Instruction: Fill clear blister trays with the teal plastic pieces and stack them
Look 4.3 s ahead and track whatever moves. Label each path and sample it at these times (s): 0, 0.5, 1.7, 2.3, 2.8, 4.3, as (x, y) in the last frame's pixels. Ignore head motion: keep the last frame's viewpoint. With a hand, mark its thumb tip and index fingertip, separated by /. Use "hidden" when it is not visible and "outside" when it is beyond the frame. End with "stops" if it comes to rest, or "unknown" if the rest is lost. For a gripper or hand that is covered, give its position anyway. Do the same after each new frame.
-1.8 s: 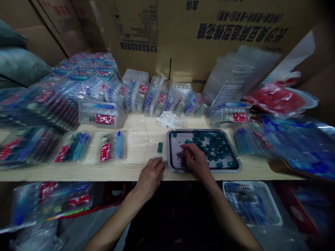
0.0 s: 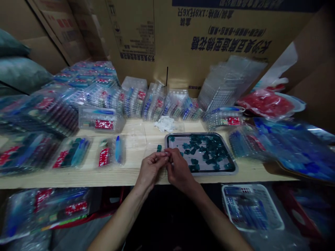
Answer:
teal plastic piece: (166, 155) (158, 156) stops
teal plastic piece: hidden hidden hidden hidden (198, 157) (180, 148)
left hand: (171, 157)/(167, 154) (150, 157)/(151, 152) (161, 168)/(164, 164) (158, 166)/(163, 166) (156, 166)/(163, 166) (181, 148)/(178, 143)
right hand: (169, 164)/(163, 152) (181, 160)/(176, 150) (165, 167)/(163, 167) (187, 156)/(183, 153) (200, 161)/(195, 157) (184, 153)/(180, 149)

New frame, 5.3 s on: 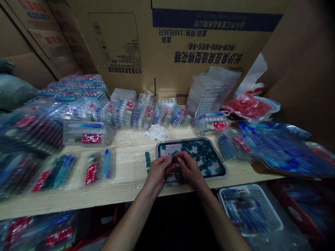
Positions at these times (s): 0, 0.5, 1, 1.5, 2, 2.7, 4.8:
clear blister tray: (143, 167) (143, 167) (144, 167) (142, 167) (137, 195) (80, 177) (26, 183)
blister tray with red packet and blue tool: (98, 167) (98, 167) (98, 167) (98, 167) (98, 167) (98, 167) (34, 185)
teal plastic piece: (174, 160) (171, 158) (149, 174) (147, 174) hidden hidden hidden
left hand: (174, 158)/(173, 158) (171, 156)/(172, 155) (148, 179)/(151, 175) (149, 185)/(154, 180) (137, 224)/(144, 212) (68, 169)/(63, 158) (56, 180)/(43, 176)
right hand: (177, 159)/(175, 158) (171, 160)/(172, 162) (164, 178)/(157, 178) (163, 179)/(156, 181) (156, 184)/(147, 180) (99, 170)/(95, 170) unknown

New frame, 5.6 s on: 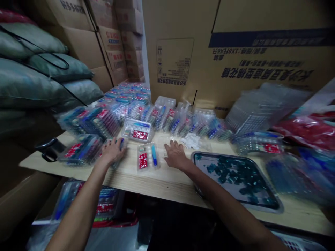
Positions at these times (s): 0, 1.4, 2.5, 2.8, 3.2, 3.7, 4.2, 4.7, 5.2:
clear blister tray: (117, 151) hidden (110, 155) (107, 151) stops
clear blister tray: (174, 145) (174, 145) (172, 139) (189, 133) (191, 167) (196, 170) stops
blister tray with red packet and blue tool: (117, 153) hidden (110, 157) (106, 153) stops
right hand: (166, 159)/(166, 147) (175, 158)/(166, 149) (180, 146)/(173, 139) (191, 137)/(190, 134) (195, 181)/(191, 173) (224, 174)/(218, 165) (225, 172)/(220, 167) (212, 172)/(207, 165) (213, 172)/(207, 165)

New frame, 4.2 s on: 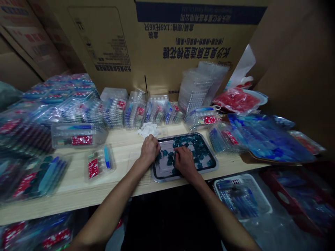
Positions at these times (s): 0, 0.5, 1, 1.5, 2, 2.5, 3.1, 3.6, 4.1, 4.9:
teal plastic piece: hidden (132, 153) (142, 152) stops
left hand: (156, 143)/(157, 144) (133, 151)/(134, 149) (141, 154)/(146, 152) (141, 155)/(146, 151) (160, 158)/(161, 154) (165, 160)/(167, 158) (164, 155)/(163, 152) (138, 151)/(137, 149) (142, 160)/(147, 161) (159, 160)/(158, 153)
right hand: (178, 154)/(174, 151) (168, 158)/(163, 153) (168, 158)/(164, 153) (163, 160)/(159, 154) (164, 157)/(160, 154) (184, 150)/(178, 147) (179, 156)/(173, 155) (168, 160)/(166, 153) (167, 161)/(164, 155) (161, 161)/(157, 155)

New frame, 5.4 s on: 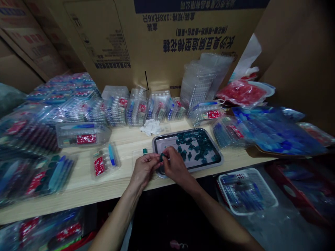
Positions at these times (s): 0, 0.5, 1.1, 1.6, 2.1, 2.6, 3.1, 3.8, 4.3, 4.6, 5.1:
teal plastic piece: (161, 158) (160, 158) (146, 157) stops
teal plastic piece: hidden hidden hidden hidden hidden hidden hidden hidden (158, 154) (154, 157) (147, 156)
left hand: (161, 158)/(159, 156) (161, 160)/(159, 158) (151, 164)/(149, 162) (145, 162)/(147, 161) (149, 160)/(151, 155) (159, 161)/(159, 157) (145, 163)/(144, 159) (148, 171)/(150, 167) (159, 156)/(157, 153) (154, 158)/(153, 154) (147, 156)/(145, 153)
right hand: (164, 158)/(162, 153) (164, 160)/(162, 159) (158, 165)/(153, 164) (172, 152)/(172, 150) (167, 154)/(162, 149) (162, 160)/(159, 158) (156, 160)/(154, 150) (171, 148)/(168, 146) (164, 161)/(156, 151) (161, 162)/(150, 155) (158, 169)/(146, 158)

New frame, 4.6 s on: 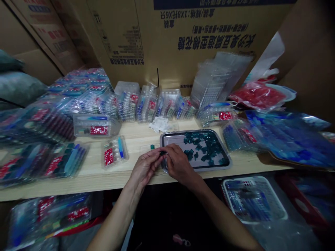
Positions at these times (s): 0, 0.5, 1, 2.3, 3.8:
clear blister tray: (147, 155) (147, 155) (147, 155) (143, 161) (99, 155)
teal plastic piece: (163, 153) (155, 150) (155, 152) (152, 168) hidden
left hand: (162, 154)/(162, 149) (156, 151)/(153, 148) (154, 152)/(153, 148) (154, 179)/(160, 172) (104, 158)/(103, 155)
right hand: (168, 158)/(159, 150) (166, 164)/(154, 152) (164, 161)/(155, 159) (170, 163)/(162, 163) (121, 154)/(120, 151)

